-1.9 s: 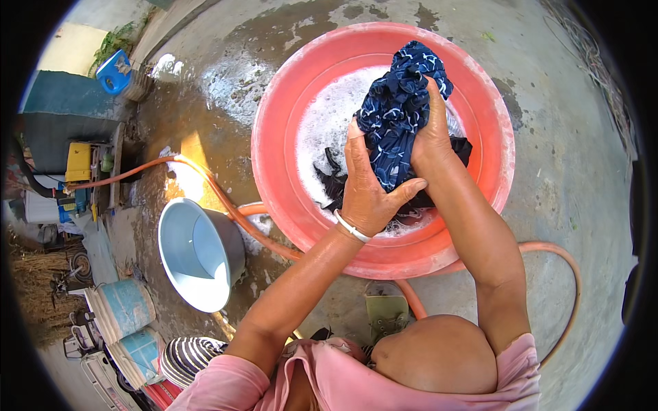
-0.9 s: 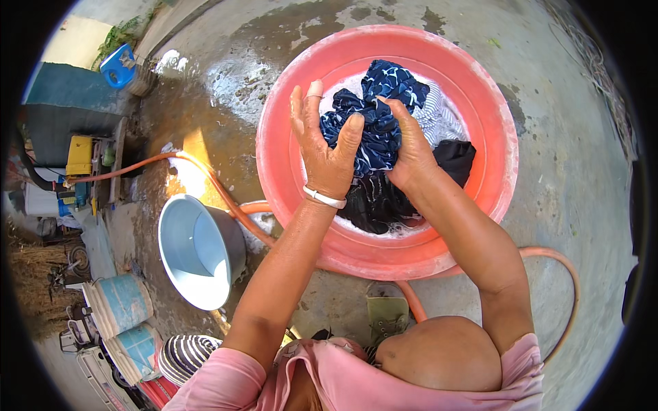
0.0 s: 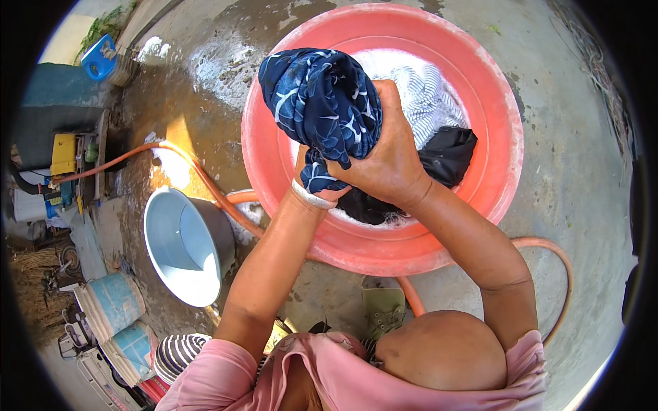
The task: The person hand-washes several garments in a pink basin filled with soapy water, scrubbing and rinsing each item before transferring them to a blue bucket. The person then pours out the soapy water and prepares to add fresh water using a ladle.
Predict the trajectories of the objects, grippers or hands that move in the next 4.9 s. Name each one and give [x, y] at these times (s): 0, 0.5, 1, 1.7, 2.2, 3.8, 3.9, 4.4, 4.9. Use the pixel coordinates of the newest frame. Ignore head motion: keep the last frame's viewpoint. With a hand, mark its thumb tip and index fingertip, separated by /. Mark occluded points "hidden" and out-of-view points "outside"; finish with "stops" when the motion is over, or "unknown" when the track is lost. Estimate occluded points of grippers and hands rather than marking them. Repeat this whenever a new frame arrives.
navy patterned garment: [324, 111] [273, 240] [277, 266] [276, 272] [163, 248] hidden [200, 254] stops
blue and white striped garment: [424, 101] [424, 101] [424, 101] [424, 101] [424, 101] [349, 73] [345, 87] [320, 66] [336, 56]
left hand: [309, 116]/[329, 109] [364, 184]/[363, 190] [388, 212]/[373, 212] [384, 225]/[362, 218] [125, 158]/[144, 157] [324, 96]/[314, 66] [299, 95]/[300, 78] outside unknown
right hand: [326, 156]/[349, 92] [312, 235]/[309, 222] [324, 263]/[324, 259] [313, 273]/[309, 270] [256, 242]/[215, 210] [377, 8]/[365, 2] [393, 34]/[395, 40] [374, 120]/[382, 80] [351, 62]/[345, 70]

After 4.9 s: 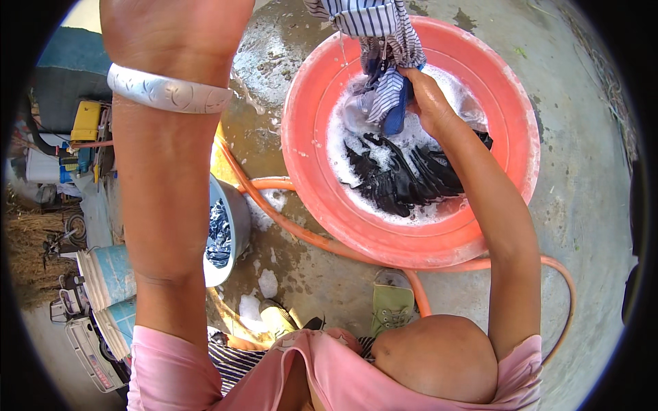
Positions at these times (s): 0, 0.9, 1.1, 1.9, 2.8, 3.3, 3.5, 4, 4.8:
blue and white striped garment: [385, 58] [408, 108] [392, 104] [397, 105] [362, 106] [378, 106] [373, 112] [378, 105] [361, 108]
right hand: [396, 66]/[388, 73] [432, 150]/[432, 124] [434, 137]/[433, 129] [450, 88]/[446, 78] [372, 98]/[386, 88] [435, 124]/[427, 106] [433, 108]/[433, 100] [386, 77]/[398, 82] [397, 104]/[393, 83]

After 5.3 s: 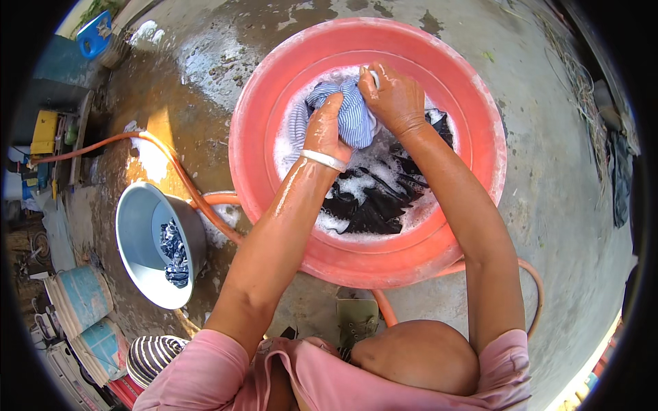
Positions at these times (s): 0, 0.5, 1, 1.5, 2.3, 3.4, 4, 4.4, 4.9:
blue and white striped garment: [344, 111] [329, 119] [312, 112] [361, 113] [348, 131] [362, 145] [356, 115] [357, 147] [325, 117]
left hand: [337, 88]/[350, 84] [355, 112]/[349, 117] [332, 87]/[357, 87] [385, 126]/[378, 131] [327, 100]/[365, 99] [356, 105]/[360, 120] [336, 79]/[350, 75] [358, 140]/[341, 132] [321, 92]/[349, 96]
right hand: [361, 76]/[373, 73] [390, 125]/[385, 114] [329, 110]/[338, 101] [403, 121]/[400, 118] [320, 167]/[321, 139] [373, 121]/[373, 98] [363, 73]/[372, 66] [375, 140]/[367, 121] [306, 144]/[310, 119]

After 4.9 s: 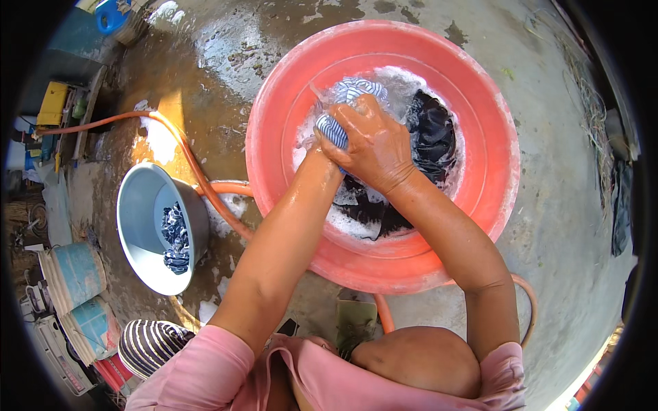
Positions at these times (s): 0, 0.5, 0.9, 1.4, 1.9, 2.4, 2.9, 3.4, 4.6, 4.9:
blue and white striped garment: [344, 115] [383, 117] [389, 149] [347, 130] [376, 142] [364, 161] [388, 149] [381, 173] [377, 172] [363, 180]
left hand: [342, 89]/[369, 96] [387, 107]/[392, 107] [374, 118]/[359, 110] [340, 83]/[366, 81] [351, 90]/[337, 82] [347, 95]/[369, 102] [365, 88]/[385, 97] [373, 137]/[357, 123] [356, 116]/[359, 112] [338, 88]/[374, 93]
right hand: [323, 140]/[331, 116] [415, 91]/[398, 90] [390, 121]/[397, 107] [318, 134]/[326, 111] [385, 99]/[396, 88] [359, 125]/[362, 102] [385, 82]/[393, 87] [393, 124]/[391, 116] [378, 116]/[375, 105] [331, 118]/[341, 106]

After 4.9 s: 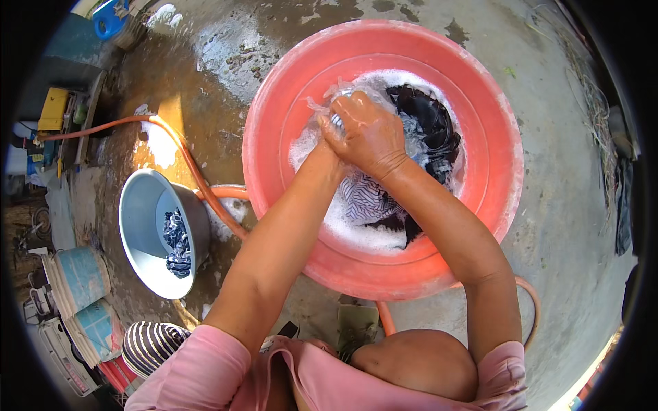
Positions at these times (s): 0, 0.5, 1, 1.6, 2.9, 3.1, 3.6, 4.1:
blue and white striped garment: [365, 185] [367, 152] [369, 155] [340, 121] [352, 128] [360, 123] [388, 107] [377, 122]
left hand: [340, 90]/[376, 96] [355, 121]/[331, 99] [355, 94]/[375, 99] [251, 9]/[281, 11] [330, 162]/[338, 129] [338, 167]/[340, 133] [394, 9]/outside [356, 165]/[343, 88]
right hand: [332, 122]/[342, 110] [369, 130]/[375, 112] [325, 134]/[331, 119] [370, 108]/[373, 97] [369, 150]/[360, 136] [377, 142]/[366, 125] unknown

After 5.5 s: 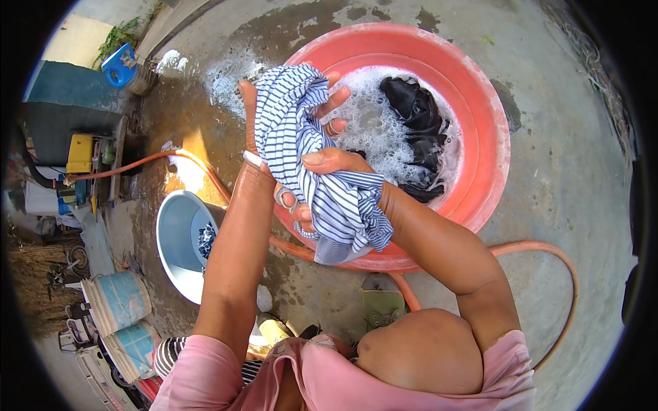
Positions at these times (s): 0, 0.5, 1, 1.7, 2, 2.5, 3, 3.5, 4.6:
blue and white striped garment: [314, 159] [329, 179] [326, 167] [333, 157] [333, 188] [331, 153] [384, 122] [366, 119] [294, 108]
left hand: [238, 82]/[309, 65] [337, 110]/[326, 92] [324, 98]/[322, 97] [324, 83]/[314, 89] [329, 114]/[322, 114] [302, 61]/[323, 74] [377, 127]/[405, 131] [360, 186]/[339, 133] [308, 123]/[327, 115]
right hand: [306, 160]/[271, 171] [297, 171]/[312, 157] [306, 160]/[338, 115] [314, 126]/[300, 142] [299, 154]/[320, 144] [307, 142]/[315, 139] [402, 57]/[386, 70] [371, 76]/[399, 66] [299, 164]/[329, 101]

